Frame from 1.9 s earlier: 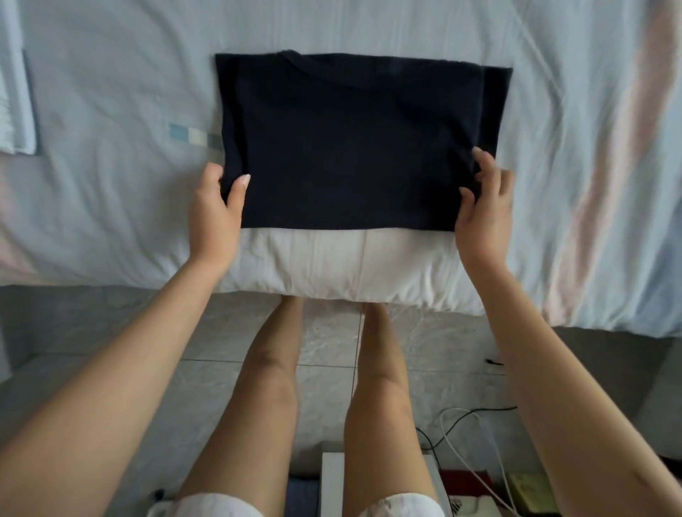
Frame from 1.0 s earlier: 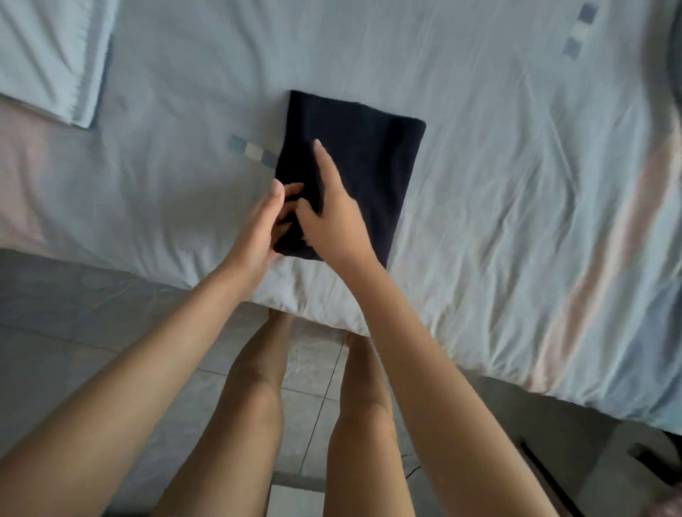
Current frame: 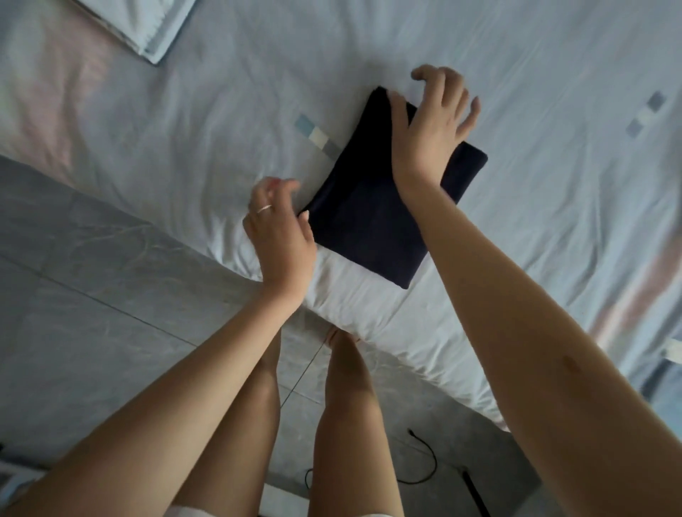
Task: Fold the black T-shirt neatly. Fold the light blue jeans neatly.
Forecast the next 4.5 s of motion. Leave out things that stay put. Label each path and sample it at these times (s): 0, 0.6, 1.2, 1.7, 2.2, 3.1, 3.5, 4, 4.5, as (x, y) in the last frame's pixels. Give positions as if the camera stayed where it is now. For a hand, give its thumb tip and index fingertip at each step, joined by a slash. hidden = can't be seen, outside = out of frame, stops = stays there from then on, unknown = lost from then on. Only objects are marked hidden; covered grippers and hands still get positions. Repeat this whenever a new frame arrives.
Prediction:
black T-shirt: (388, 190) (393, 189) (399, 190) outside outside outside stops
left hand: (303, 211)/(297, 184) (362, 238)/(339, 174) (334, 215)/(318, 211) outside outside outside outside (232, 78)/outside (539, 311)/(590, 231)
right hand: (397, 96)/(409, 80) (415, 149)/(443, 103) (412, 245)/(430, 229) outside outside outside outside (331, 33)/outside (647, 323)/(654, 277)

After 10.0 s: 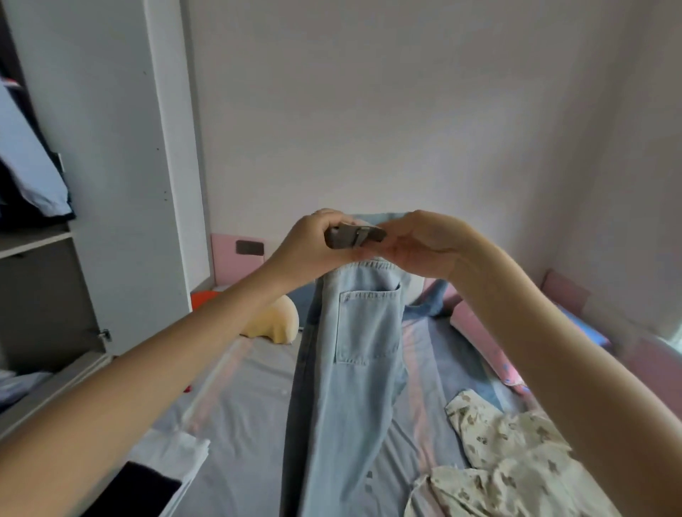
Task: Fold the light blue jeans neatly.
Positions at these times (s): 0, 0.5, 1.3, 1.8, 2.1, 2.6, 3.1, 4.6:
light blue jeans: (350, 378) (335, 379) (341, 341) (357, 233) (376, 287) (352, 458) outside outside
left hand: (373, 251)/(367, 234) (330, 239)/(331, 219) (315, 216)/(313, 209) (333, 93)/(351, 81) (338, 243)/(344, 231) outside outside (336, 411)/(333, 417)
right hand: (373, 248)/(347, 240) (395, 257)/(411, 241) (374, 229)/(376, 220) (424, 90)/(415, 85) (411, 252)/(404, 231) outside outside (378, 413)/(378, 415)

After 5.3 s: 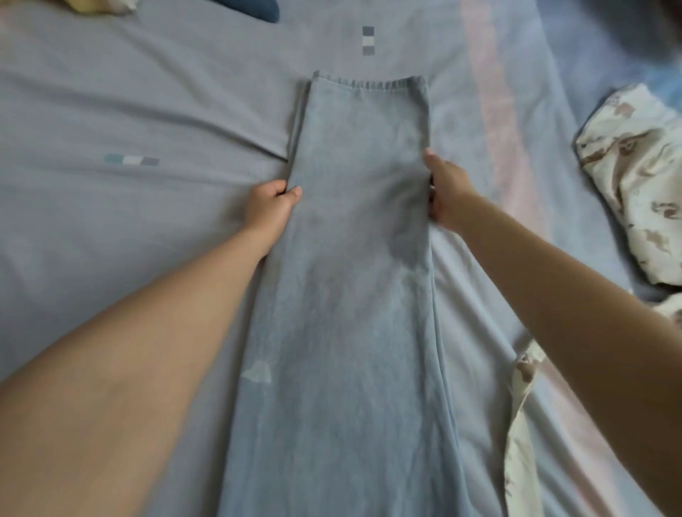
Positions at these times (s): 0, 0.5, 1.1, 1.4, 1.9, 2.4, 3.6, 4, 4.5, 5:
light blue jeans: (350, 330) (343, 322) (343, 322) (351, 337) (377, 165) outside (348, 355) (351, 360) (352, 368) (352, 377)
left hand: (299, 190)/(299, 202) (294, 273)/(273, 234) outside outside unknown
right hand: (416, 156)/(408, 170) (359, 355)/(365, 304) outside outside unknown

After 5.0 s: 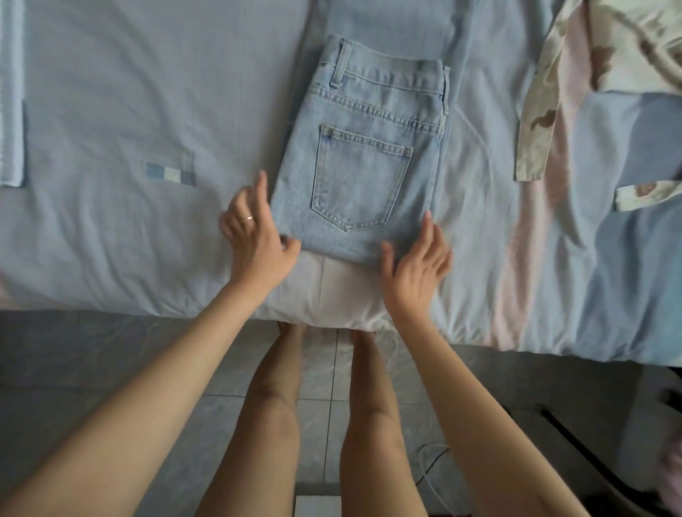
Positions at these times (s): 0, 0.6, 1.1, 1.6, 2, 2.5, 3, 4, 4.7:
light blue jeans: (368, 144) (365, 180) (374, 163) (373, 149) (372, 144) (386, 111) (377, 104) (387, 115) (389, 109)
left hand: (288, 240)/(270, 179) (280, 293)/(296, 294) (302, 115)/(308, 90) (333, 37)/(320, 43) (326, 36)/(310, 31) (331, 27)/(320, 26) (327, 133)/(310, 137) (323, 128)/(304, 131) (339, 123)/(305, 119)
right hand: (384, 243)/(418, 214) (415, 317)/(407, 329) (458, 148)/(453, 133) (466, 24)/(474, 28) (465, 22)/(487, 25) (492, 40)/(516, 29) (447, 92)/(453, 97) (470, 24)/(486, 21) (427, 126)/(461, 123)

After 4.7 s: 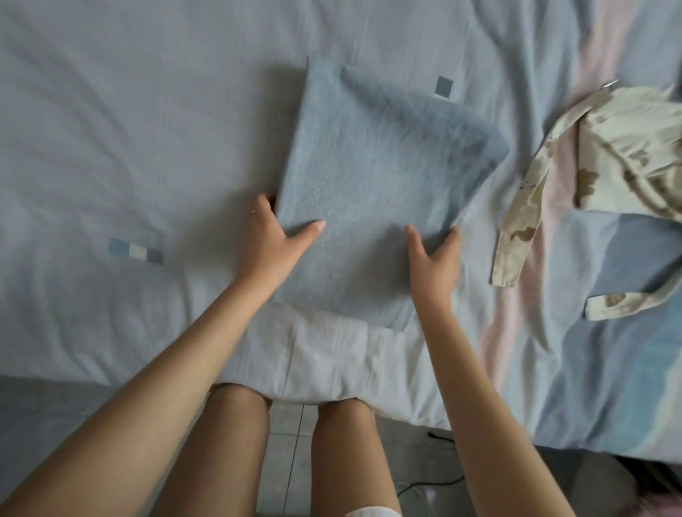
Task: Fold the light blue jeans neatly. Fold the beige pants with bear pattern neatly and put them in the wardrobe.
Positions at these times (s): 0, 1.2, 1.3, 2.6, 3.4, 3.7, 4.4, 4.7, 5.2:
light blue jeans: (375, 190) outside outside outside stops
beige bear-pattern pants: (633, 151) (633, 151) (633, 151) (633, 151) (633, 151) (633, 151) outside outside outside
left hand: (319, 221)/(285, 207) outside outside outside (333, 308)/(318, 240) (491, 309)/(480, 212) (478, 270)/(469, 218) (461, 380)/(438, 301) (344, 471)/(342, 450)
right hand: (409, 230)/(445, 223) outside outside outside (431, 302)/(422, 248) (609, 306)/(676, 267) (526, 314)/(525, 308) (401, 418)/(399, 412) (592, 357)/(569, 348)

